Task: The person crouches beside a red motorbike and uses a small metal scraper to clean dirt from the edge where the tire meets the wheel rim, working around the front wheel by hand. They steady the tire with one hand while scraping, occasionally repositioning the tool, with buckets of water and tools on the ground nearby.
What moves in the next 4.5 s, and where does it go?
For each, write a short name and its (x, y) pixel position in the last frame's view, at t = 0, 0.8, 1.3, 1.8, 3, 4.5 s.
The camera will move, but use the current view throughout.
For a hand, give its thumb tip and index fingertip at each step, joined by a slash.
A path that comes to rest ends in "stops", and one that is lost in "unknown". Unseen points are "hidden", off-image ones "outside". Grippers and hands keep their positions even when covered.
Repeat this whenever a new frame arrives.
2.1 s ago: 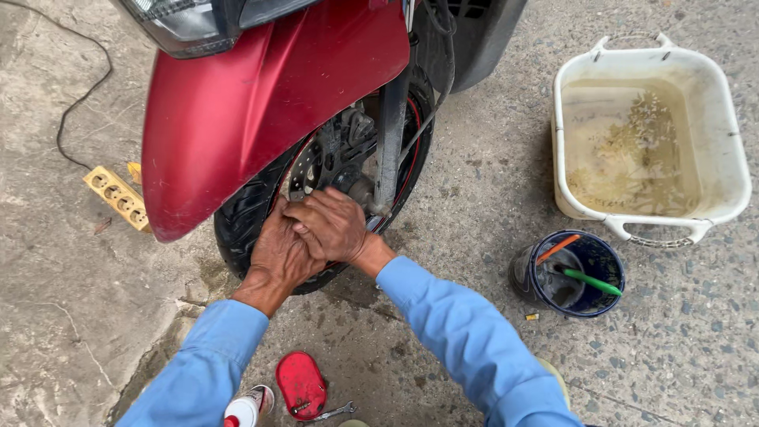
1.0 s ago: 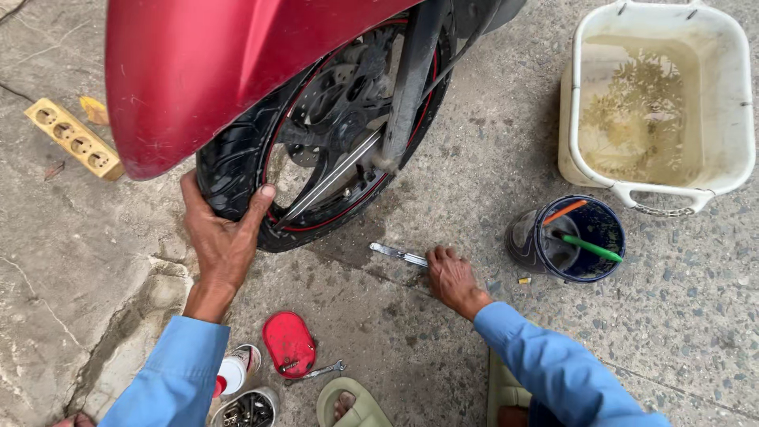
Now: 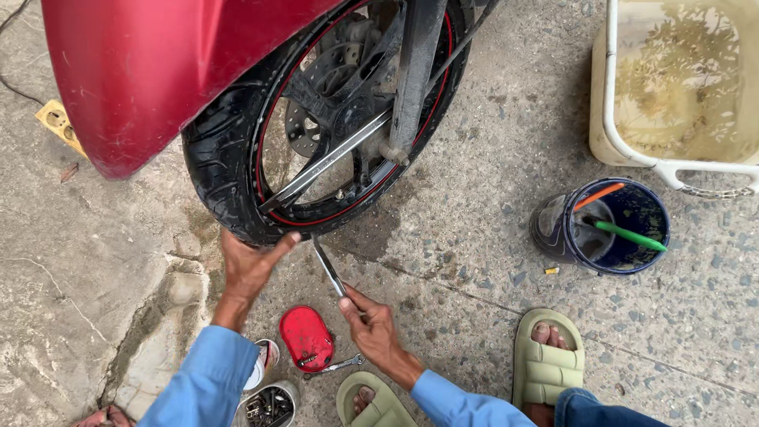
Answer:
flat steel tire lever: (340, 291) (298, 290) (294, 288) (293, 286) (299, 296) (341, 280)
left hand: (300, 239)/(269, 203) (292, 236)/(279, 218) (293, 234)/(281, 218) (294, 236)/(284, 219) (302, 242)/(283, 205) (289, 225)/(259, 179)
right hand: (339, 300)/(337, 280) (293, 293)/(299, 275) (287, 287)/(286, 273) (288, 285)/(284, 268) (292, 290)/(302, 259) (349, 292)/(345, 269)

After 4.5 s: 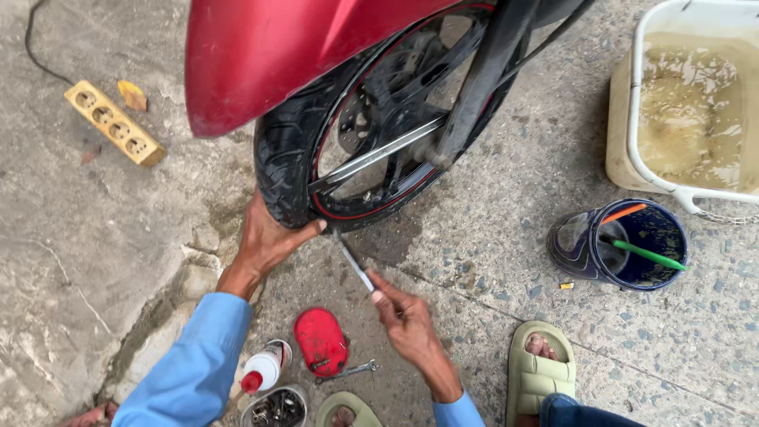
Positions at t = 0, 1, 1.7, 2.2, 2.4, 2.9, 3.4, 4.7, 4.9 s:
flat steel tire lever: (369, 282) (339, 286) (311, 281) (318, 276) (322, 278) (329, 277) (355, 307) (342, 292) (348, 288)
flat steel tire lever: (378, 154) (378, 154) (378, 154) (378, 154) (378, 154) (378, 154) (378, 154) (395, 150) (392, 150)
left hand: (321, 224)/(296, 176) (325, 223)/(305, 192) (326, 219)/(300, 189) (329, 224)/(304, 194) (330, 227)/(305, 200) (333, 231)/(308, 203) (336, 229)/(308, 196) (361, 167)/(363, 165) (356, 170)/(359, 164)
right hand: (372, 295)/(367, 273) (333, 293)/(339, 267) (306, 277)/(312, 252) (314, 271)/(318, 247) (316, 273)/(316, 250) (329, 272)/(319, 260) (345, 281)/(330, 271) (341, 302)/(344, 273) (352, 291)/(349, 265)

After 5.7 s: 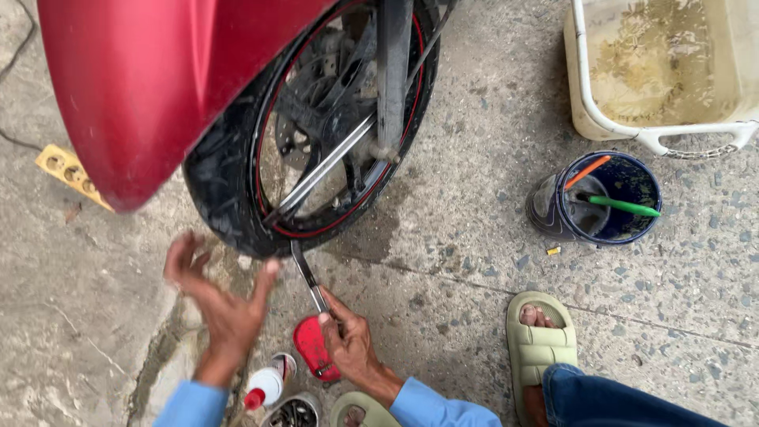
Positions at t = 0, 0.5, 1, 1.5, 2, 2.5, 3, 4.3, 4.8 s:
flat steel tire lever: (318, 298) (322, 306) (306, 306) (312, 301) (297, 295) (308, 290) (350, 309) (358, 296) (357, 297)
left hand: (279, 257)/(215, 234) (301, 255)/(278, 229) (299, 247)/(284, 233) (300, 245)/(278, 228) (300, 242)/(273, 227) (299, 239)/(272, 223) (302, 241)/(273, 223) (305, 242)/(270, 215) (292, 241)/(266, 214)
right hand: (320, 314)/(320, 285) (324, 316)/(322, 290) (300, 309)/(310, 279) (311, 301)/(313, 274) (290, 294)/(289, 270) (302, 290)/(299, 266) (332, 285)/(316, 282) (334, 276)/(317, 278) (347, 287)/(337, 282)

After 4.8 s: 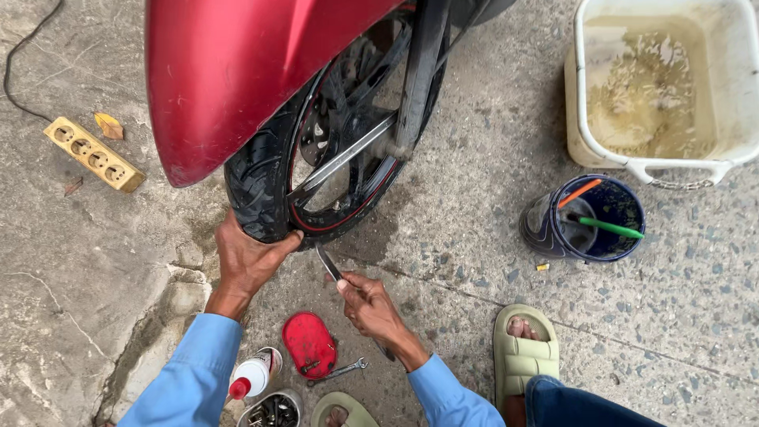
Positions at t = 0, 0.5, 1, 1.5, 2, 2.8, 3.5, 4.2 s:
flat steel tire lever: (351, 297) (335, 299) (326, 294) (301, 290) (309, 284) (322, 274) (354, 309) (358, 291)
left hand: (298, 232)/(275, 202) (304, 239)/(262, 195) (311, 246)/(268, 198) (307, 239)/(285, 222) (311, 238)/(291, 219) (317, 244)/(294, 227) (322, 245)/(294, 222) (310, 242)/(291, 218)
right hand: (343, 285)/(332, 280) (322, 291)/(325, 278) (326, 301)/(323, 276) (301, 294)/(300, 271) (307, 286)/(301, 270) (315, 273)/(309, 261) (337, 273)/(321, 274) (353, 297)/(339, 284)

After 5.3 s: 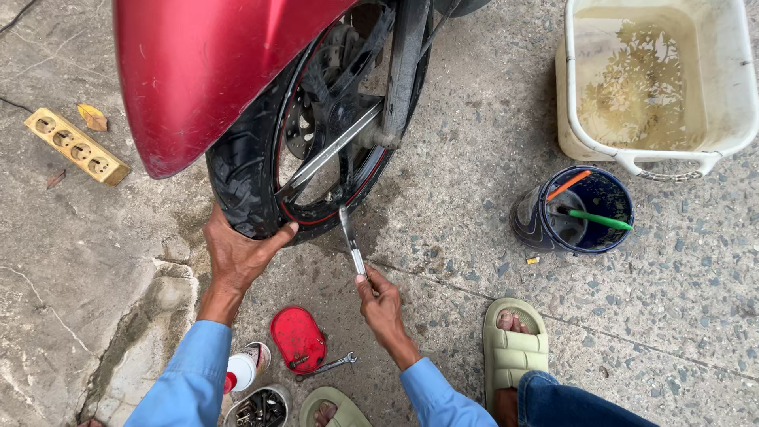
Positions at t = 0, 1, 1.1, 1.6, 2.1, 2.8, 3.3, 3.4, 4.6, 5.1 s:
flat steel tire lever: (359, 264) (332, 281) (330, 281) (315, 286) (317, 302) (371, 257) (395, 284) stops
flat steel tire lever: (332, 149) (332, 149) (332, 149) (332, 149) (332, 149) (332, 149) (332, 149) (332, 149) (336, 209) (297, 295)
black motorbike wheel with red rim stripe: (326, 119) (323, 123) (323, 118) (318, 120) (322, 129) (332, 134) (325, 121) (323, 119) (326, 110) (324, 113)
left hand: (293, 224)/(262, 194) (281, 221)/(249, 181) (282, 220)/(248, 176) (283, 220)/(254, 183) (301, 217)/(268, 186) (316, 237)/(283, 201) (301, 228)/(267, 194) (304, 228)/(259, 188) (287, 218)/(242, 184) (275, 218)/(243, 175)
right hand: (356, 275)/(355, 259) (332, 291)/(331, 269) (332, 292)/(330, 271) (314, 305)/(316, 275) (317, 309)/(322, 281) (367, 268)/(358, 267) (377, 246)/(379, 231) (388, 176)/(376, 174) (346, 204)/(341, 203) (315, 274)/(298, 248)

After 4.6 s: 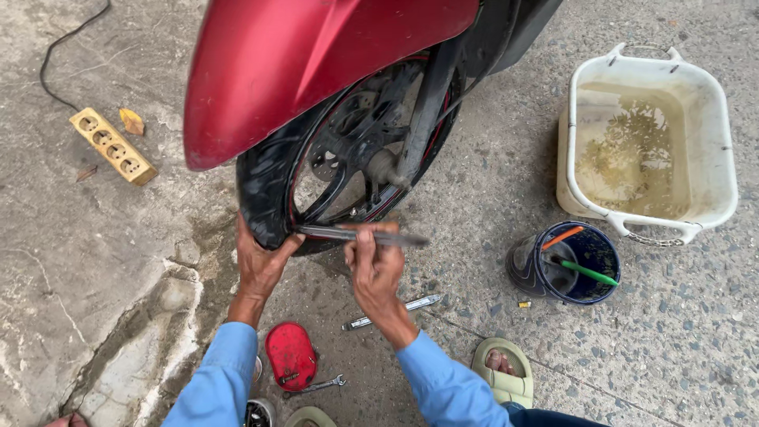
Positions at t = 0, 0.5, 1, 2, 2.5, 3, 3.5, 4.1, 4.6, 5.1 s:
flat steel tire lever: (359, 236) (317, 305) (335, 287) (337, 300) (337, 294) (324, 296) (330, 284) (340, 300) (360, 268) (344, 188)
black motorbike wheel with red rim stripe: (353, 145) (354, 146) (355, 158) (355, 148) (350, 146) (351, 151) (355, 150) (352, 152) (351, 155) (344, 157)
left hand: (302, 236)/(265, 201) (294, 236)/(269, 193) (319, 224)/(275, 184) (292, 225)/(265, 196) (296, 232)/(273, 204) (306, 246)/(294, 230) (305, 245)/(296, 227) (306, 232)/(282, 211) (308, 239)/(286, 216) (305, 244)/(288, 219)
right hand: (361, 231)/(356, 229) (324, 293)/(311, 266) (327, 279)/(325, 253) (329, 300)/(329, 279) (329, 299)/(329, 280) (316, 301)/(319, 282) (330, 289)/(327, 276) (348, 317)/(355, 299) (432, 253)/(412, 257) (372, 113)/(373, 119)

